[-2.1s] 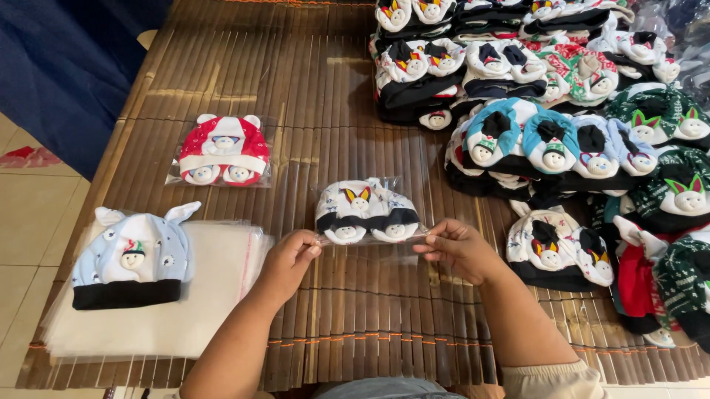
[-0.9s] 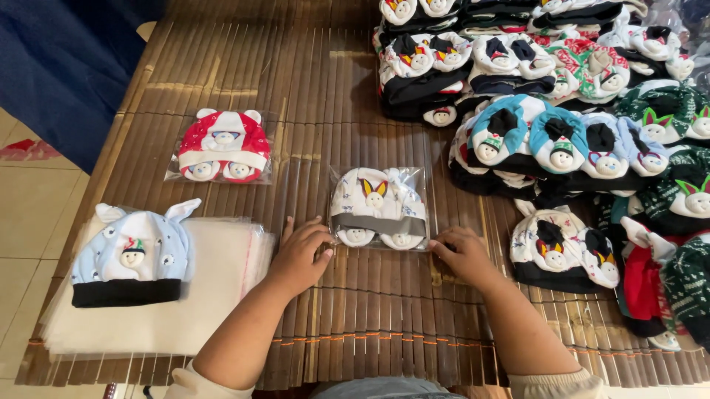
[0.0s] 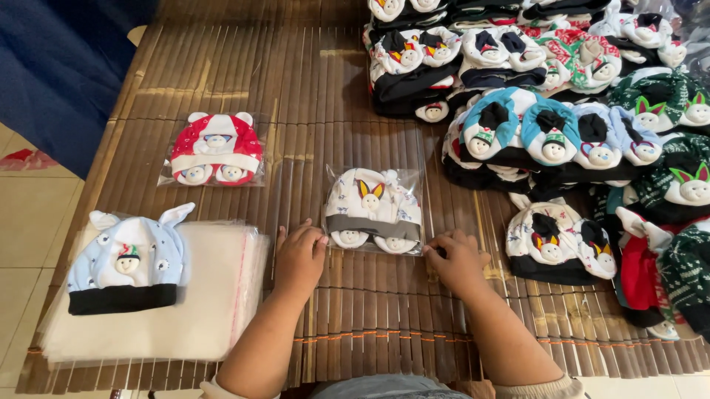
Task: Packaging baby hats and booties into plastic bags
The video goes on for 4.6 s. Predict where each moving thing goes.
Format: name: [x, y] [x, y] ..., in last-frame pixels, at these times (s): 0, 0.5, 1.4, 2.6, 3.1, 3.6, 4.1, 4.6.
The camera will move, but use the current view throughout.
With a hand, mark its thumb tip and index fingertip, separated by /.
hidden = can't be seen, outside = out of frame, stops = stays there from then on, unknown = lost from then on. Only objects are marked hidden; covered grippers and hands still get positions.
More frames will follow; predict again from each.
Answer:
left hand: [325, 239]/[322, 241] [325, 241]/[322, 245] [321, 238]/[319, 240] [379, 201]/[376, 173] [378, 202]/[376, 175] [377, 203]/[375, 177] [378, 203]/[376, 177] [357, 188]/[355, 165]
right hand: [426, 249]/[431, 250] [426, 250]/[431, 251] [427, 236]/[431, 239] [384, 202]/[385, 176] [383, 203]/[383, 176] [382, 202]/[383, 178] [384, 202]/[385, 181] [391, 193]/[395, 173]

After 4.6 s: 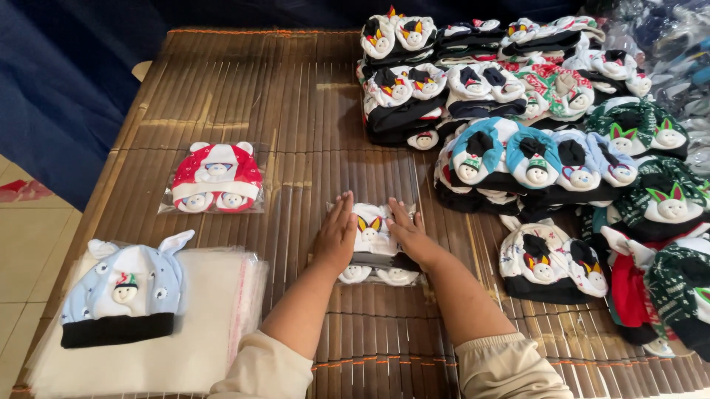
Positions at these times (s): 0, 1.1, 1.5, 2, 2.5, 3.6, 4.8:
clear bag with white hat and booties: [373, 243] [367, 252] [361, 268] [293, 215] [217, 173] [220, 174] [223, 143]
left hand: [354, 216]/[352, 193] [311, 267]/[338, 281] [340, 267]/[342, 263] [262, 215]/[248, 207] [183, 163]/[184, 163] [223, 214]/[232, 171] [221, 183]/[235, 148]
right hand: [387, 221]/[390, 201] [370, 290]/[365, 258] [365, 311]/[357, 285] [383, 294]/[383, 262] [382, 292]/[384, 260] [384, 290]/[386, 258] [384, 288]/[384, 254]

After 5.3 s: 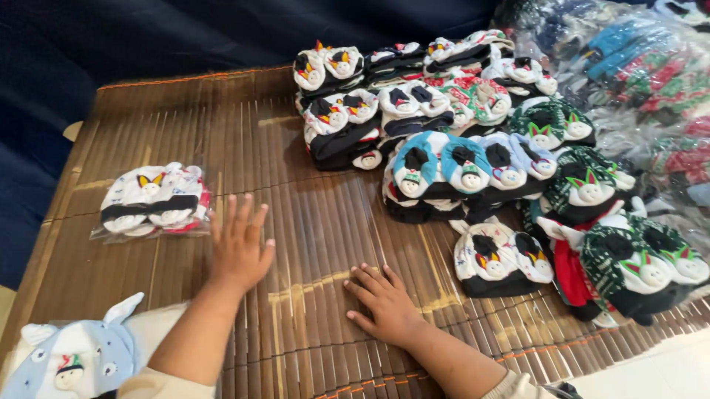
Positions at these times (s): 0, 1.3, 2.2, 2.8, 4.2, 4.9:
white bunny-ear hat with black brim: [491, 260] [474, 265] [335, 281] [330, 283] stops
white bunny-face bootie: [488, 255] [470, 258] [314, 286] [300, 284] [233, 297] [223, 308]
white bunny-face bootie: [532, 257] [501, 268] [351, 276] [342, 278] [381, 258] [383, 261]
left hand: [269, 243]/[262, 206] [447, 264]/[439, 255] [304, 295]/[293, 282] [329, 311]/[321, 276] [281, 322]/[281, 299] [288, 308]/[297, 292]
right hand: [349, 312]/[347, 283] [496, 266]/[507, 254] [357, 270]/[360, 252] [345, 316]/[343, 279] [378, 296]/[371, 257] [376, 301]/[366, 279]

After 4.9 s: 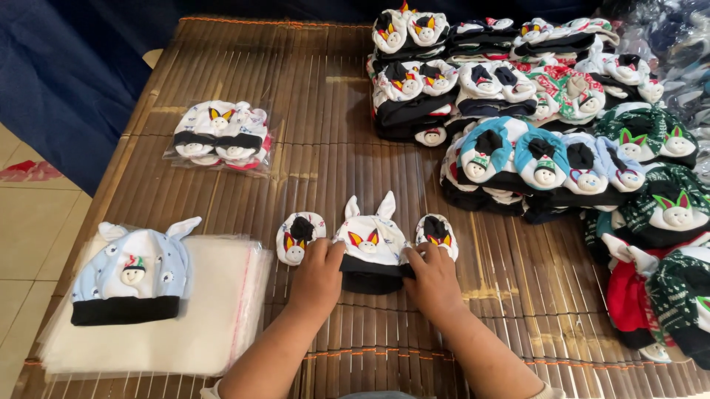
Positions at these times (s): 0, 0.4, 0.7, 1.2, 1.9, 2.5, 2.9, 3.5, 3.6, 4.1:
white bunny-ear hat with black brim: [371, 250] [378, 249] [380, 194] [365, 214] [374, 239] [374, 238] [374, 236] stops
white bunny-face bootie: [437, 236] [437, 236] [437, 236] [437, 236] [437, 236] [440, 235] [433, 241] [390, 252] [391, 255] [404, 261]
left hand: [329, 262]/[341, 248] [324, 258]/[333, 242] [324, 189]/[330, 177] [331, 227]/[348, 208] [333, 263]/[345, 235] [366, 265]/[378, 240] [377, 252]/[375, 236] [383, 235]/[378, 217] [388, 242]/[384, 220] [360, 259]/[371, 240]
right hand: [411, 276]/[406, 252] [440, 255]/[422, 244] [445, 192]/[429, 176] [412, 247]/[397, 214] [431, 281]/[419, 236] [447, 257]/[449, 229] [432, 273]/[439, 247] [394, 276]/[383, 254] [400, 273]/[393, 252] [408, 271]/[411, 255]

